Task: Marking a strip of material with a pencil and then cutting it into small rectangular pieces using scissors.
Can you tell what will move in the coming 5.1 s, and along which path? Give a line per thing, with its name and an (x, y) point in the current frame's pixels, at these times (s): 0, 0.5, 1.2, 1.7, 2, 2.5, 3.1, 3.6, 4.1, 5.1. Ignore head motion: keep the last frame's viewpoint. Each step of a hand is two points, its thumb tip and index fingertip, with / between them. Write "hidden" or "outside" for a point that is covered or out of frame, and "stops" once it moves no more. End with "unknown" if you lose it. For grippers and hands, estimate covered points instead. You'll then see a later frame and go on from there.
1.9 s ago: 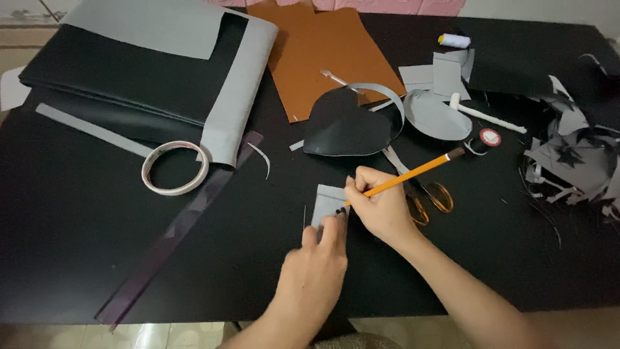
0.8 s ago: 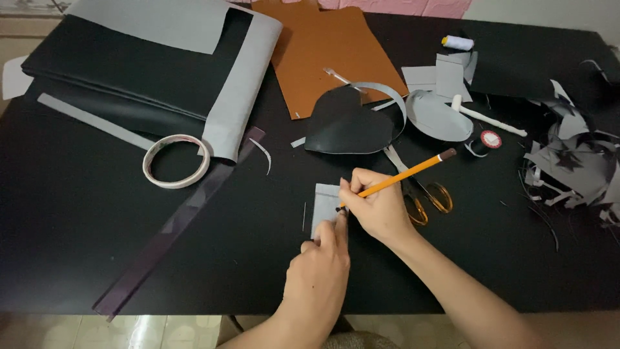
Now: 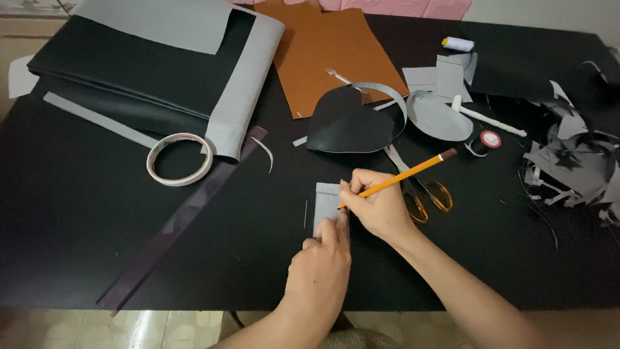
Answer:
orange pencil: (398, 178) (419, 171) (413, 232) (401, 232) (408, 230) (424, 223) (424, 216) (419, 233) (413, 220) (385, 185)
tiny black heart template: (342, 208) (342, 207) (338, 212) (337, 211) (336, 211) (337, 210) (329, 212) (323, 213) (315, 214) (317, 216)
left hand: (332, 247)/(339, 214) (335, 248)/(344, 213) (307, 204)/(321, 207) (306, 203)/(329, 209) (308, 203)/(330, 208) (324, 204)/(335, 203) (323, 199)/(321, 198) (314, 189)/(321, 193) (310, 247)/(320, 215) (303, 244)/(314, 217)
right hand: (340, 186)/(356, 204) (357, 166)/(371, 185) (344, 205)/(350, 220) (339, 202)/(345, 222) (345, 204)/(349, 223) (367, 192)/(368, 215) (365, 187)/(365, 206) (366, 183)/(349, 201) (334, 196)/(337, 197) (321, 193)/(341, 211)

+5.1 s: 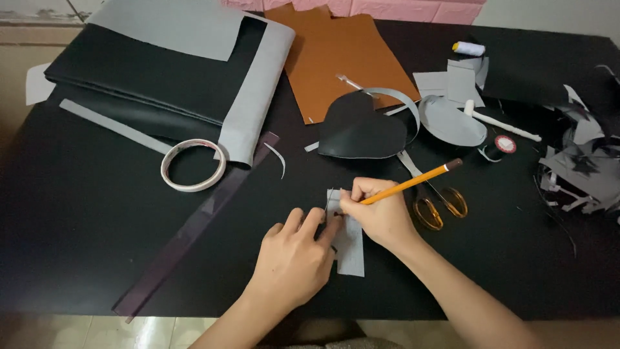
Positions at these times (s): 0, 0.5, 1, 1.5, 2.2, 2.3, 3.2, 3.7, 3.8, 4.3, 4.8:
left hand: (324, 243)/(335, 216) (327, 247)/(335, 219) (330, 250)/(340, 217) (326, 242)/(338, 215) (330, 241)/(336, 224) (325, 233)/(340, 218) (316, 218)/(326, 217) (340, 245)/(338, 241) (342, 251)/(341, 252) (335, 249)/(343, 213) (346, 251)/(342, 218)

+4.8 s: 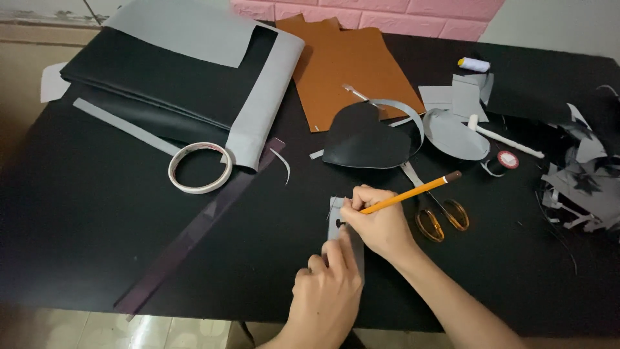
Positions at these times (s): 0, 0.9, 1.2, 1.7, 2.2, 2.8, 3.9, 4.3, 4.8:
orange pencil: (405, 196) (402, 196) (401, 196) (422, 199) (426, 223) (403, 194) (402, 195) (402, 197) (419, 192)
left hand: (347, 262)/(344, 229) (335, 266)/(332, 230) (337, 271)/(336, 235) (352, 259)/(348, 251) (356, 266)/(341, 231) (339, 268)/(340, 230) (341, 270)/(344, 228) (344, 267)/(345, 227) (339, 272)/(343, 224)
right hand: (343, 205)/(354, 219) (340, 208)/(352, 221) (340, 208)/(353, 221) (355, 182)/(351, 197) (374, 174)/(366, 184) (342, 201)/(355, 222) (336, 201)/(350, 219) (335, 204)/(348, 221) (347, 185)/(360, 208)

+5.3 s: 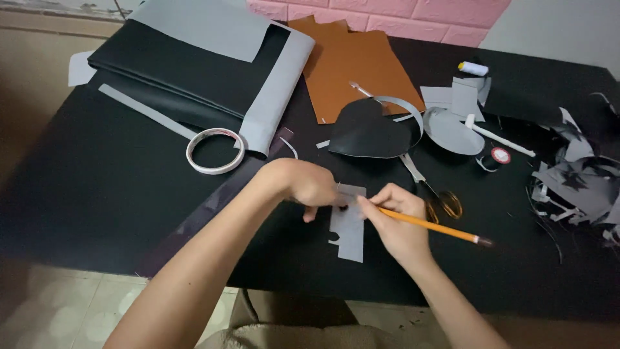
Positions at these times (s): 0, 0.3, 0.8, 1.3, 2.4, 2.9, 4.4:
orange pencil: (426, 225) (400, 218) (401, 224) (423, 213) (421, 215) (429, 234) (410, 204)
tiny black heart template: (344, 207) (340, 208) (341, 207) (342, 206) hidden (341, 222) (341, 221)
left hand: (308, 214)/(312, 213) (326, 216)/(314, 223) (337, 209)/(318, 219) (338, 194)/(329, 212) (336, 221)/(339, 217) (328, 238)/(332, 221) (333, 242)/(339, 224)
right hand: (357, 198)/(365, 207) (347, 197)/(350, 216) (351, 203)/(355, 221) (370, 185)/(375, 207) (388, 168)/(364, 182) (363, 188)/(371, 192) (353, 205)/(368, 220)

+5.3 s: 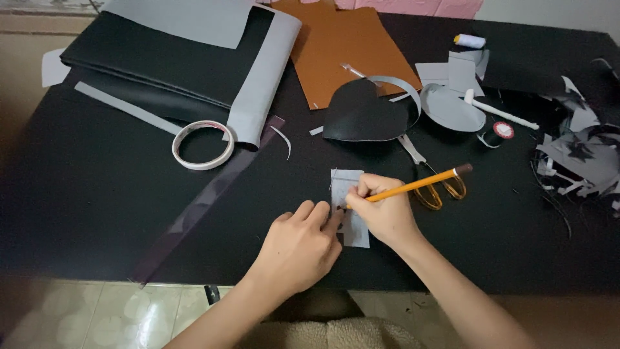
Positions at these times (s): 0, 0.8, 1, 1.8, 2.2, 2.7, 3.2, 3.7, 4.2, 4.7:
left hand: (335, 236)/(337, 215) (335, 234)/(337, 214) (336, 235)/(339, 212) (335, 234)/(331, 228) (333, 226)/(324, 226) (337, 203)/(328, 203) (344, 200)/(345, 180) (338, 210)/(335, 173) (336, 208)/(332, 178) (336, 207)/(330, 172)

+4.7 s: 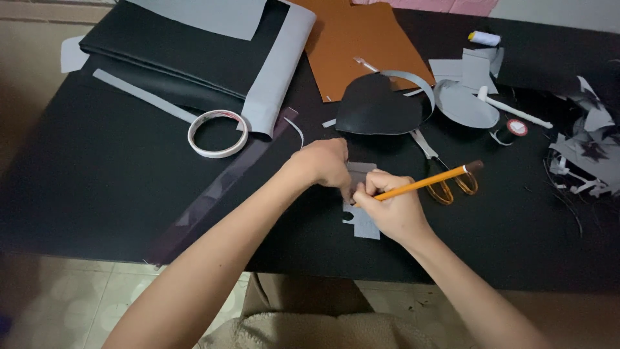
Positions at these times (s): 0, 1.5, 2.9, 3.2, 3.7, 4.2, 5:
orange pencil: (419, 184) (441, 180) (395, 148) (402, 146) (391, 155) (394, 151) (397, 148)
left hand: (347, 199)/(341, 165) (349, 189)/(342, 173) (356, 235)/(361, 245) (358, 233)/(356, 208) (363, 237)/(357, 221) (366, 237)/(362, 216) (358, 236)/(363, 211)
right hand: (360, 185)/(369, 207) (381, 173)/(386, 195) (334, 174)/(356, 185) (344, 174)/(362, 184) (344, 191)/(364, 194) (344, 185)/(364, 191) (346, 179)/(366, 187)

